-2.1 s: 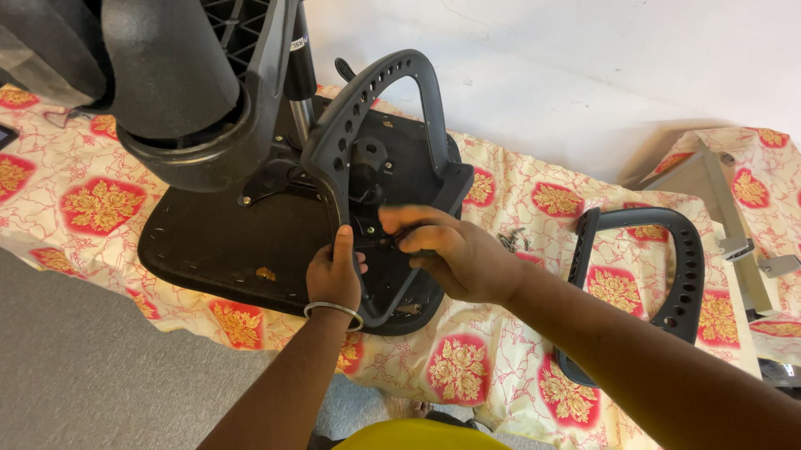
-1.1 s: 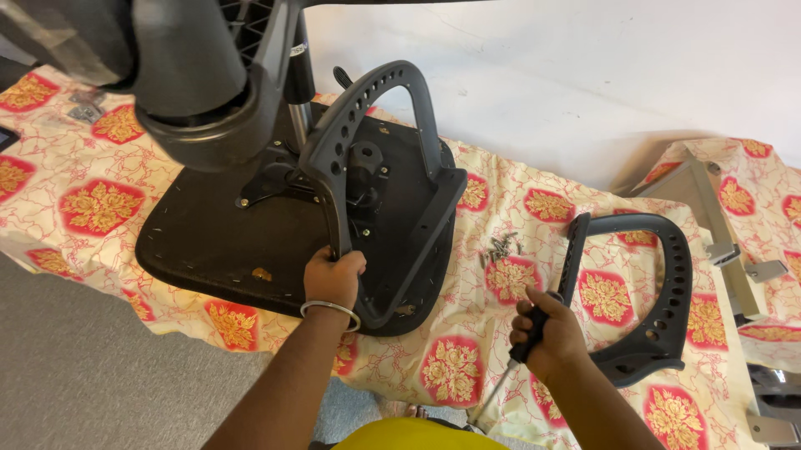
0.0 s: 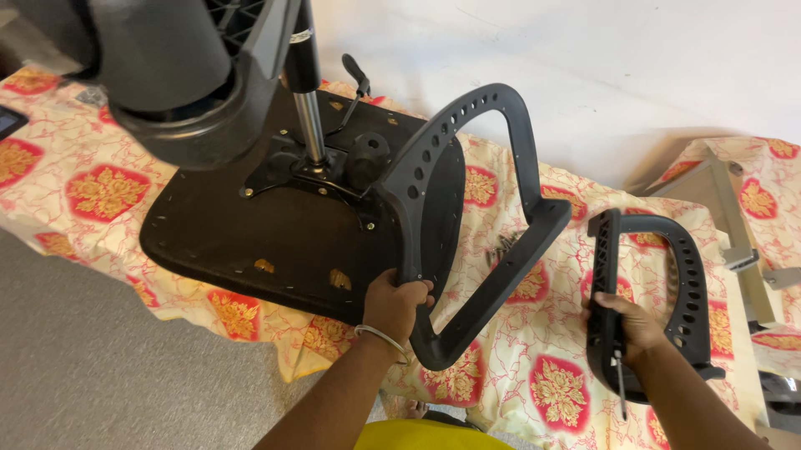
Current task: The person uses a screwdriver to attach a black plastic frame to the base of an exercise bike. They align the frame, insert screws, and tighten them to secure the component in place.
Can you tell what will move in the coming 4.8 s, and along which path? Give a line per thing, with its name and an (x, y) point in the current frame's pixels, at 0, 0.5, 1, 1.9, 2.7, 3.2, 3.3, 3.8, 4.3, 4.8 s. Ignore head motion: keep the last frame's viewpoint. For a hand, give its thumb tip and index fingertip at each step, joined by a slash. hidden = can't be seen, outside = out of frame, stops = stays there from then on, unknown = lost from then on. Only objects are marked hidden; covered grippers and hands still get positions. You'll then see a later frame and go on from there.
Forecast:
black perforated plastic armrest frame: (432, 148) (507, 218) (603, 264) (612, 273) stops
black perforated plastic armrest frame: (691, 288) (743, 259) (781, 226) (570, 181) (423, 192) (443, 185) (454, 187) (462, 187) (453, 203) (449, 206)
black-handled screwdriver: (617, 350) (683, 363) (699, 365) (486, 286) (406, 298) (465, 278) (463, 273) (377, 270) (348, 286) (355, 294)
left hand: (420, 287)/(426, 281) (509, 306)/(504, 321) (586, 353)/(567, 353) (428, 251)/(457, 257) (395, 274)/(374, 271) (484, 310)/(470, 268) (475, 299)/(463, 281) (402, 284)/(391, 296) (376, 293)/(366, 308) (399, 302)/(372, 314)
right hand: (596, 296)/(585, 303) (660, 294)/(663, 283) (662, 300)/(671, 274) (443, 230)/(453, 206) (399, 326)/(401, 281) (481, 265)/(483, 226) (490, 253)/(481, 227) (513, 271)/(514, 266) (514, 270)/(513, 273) (513, 249)/(513, 246)

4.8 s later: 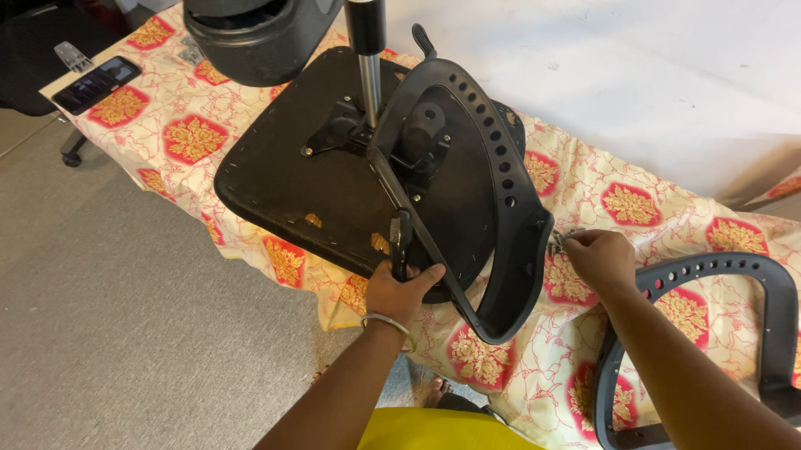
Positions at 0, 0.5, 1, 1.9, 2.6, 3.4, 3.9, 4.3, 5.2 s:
black perforated plastic armrest frame: (499, 150) (501, 152) (496, 154) (500, 152) (498, 155) (502, 157) (504, 157) (505, 157) (496, 172)
black-handled screwdriver: (399, 256) (408, 242) (395, 243) (419, 320) (419, 319) (422, 318) (423, 319) (423, 321) (425, 338)
left hand: (440, 271)/(412, 279) (451, 259)/(426, 264) (433, 259)/(410, 267) (451, 316)/(443, 316) (456, 319)/(448, 317) (457, 317)/(441, 322) (461, 323)/(444, 324) (461, 328)/(445, 326) (465, 344)/(456, 344)
right hand: (570, 242)/(570, 240) (488, 313)/(479, 310) (467, 330)/(461, 327) (463, 324)/(456, 322) (458, 321)/(452, 315) (460, 327)/(451, 310) (464, 329)/(453, 312) (461, 324)/(454, 316) (468, 349)/(463, 343)

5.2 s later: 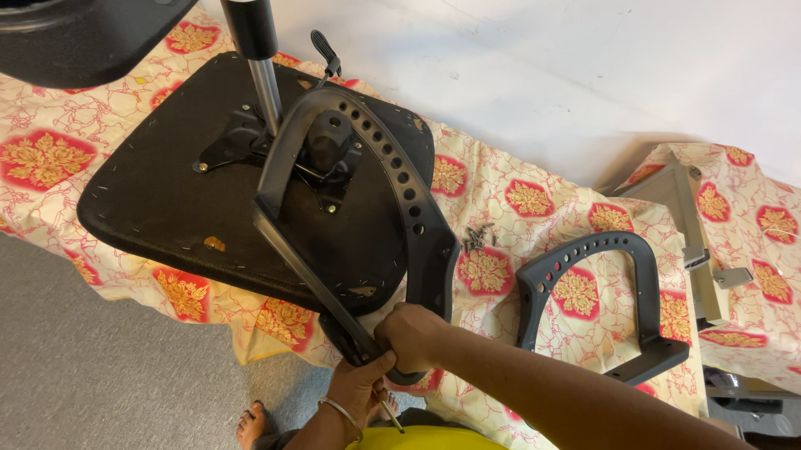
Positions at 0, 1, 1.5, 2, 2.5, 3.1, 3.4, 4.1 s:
black-handled screwdriver: (352, 354) (351, 352) (356, 342) (355, 343) (333, 356) (404, 327) (433, 362) (435, 384)
left hand: (392, 352)/(384, 354) (393, 353)/(385, 352) (396, 340)/(388, 349) (396, 340)/(383, 342) (365, 336)/(354, 337) (426, 334)/(415, 335) (443, 369)/(430, 347) (378, 351)/(362, 349)
right hand: (394, 357)/(390, 352) (399, 355)/(392, 352) (404, 343)/(393, 337) (404, 339)/(392, 335) (411, 339)/(396, 335) (437, 281)/(419, 274) (446, 341)/(430, 329) (462, 421)/(443, 381)

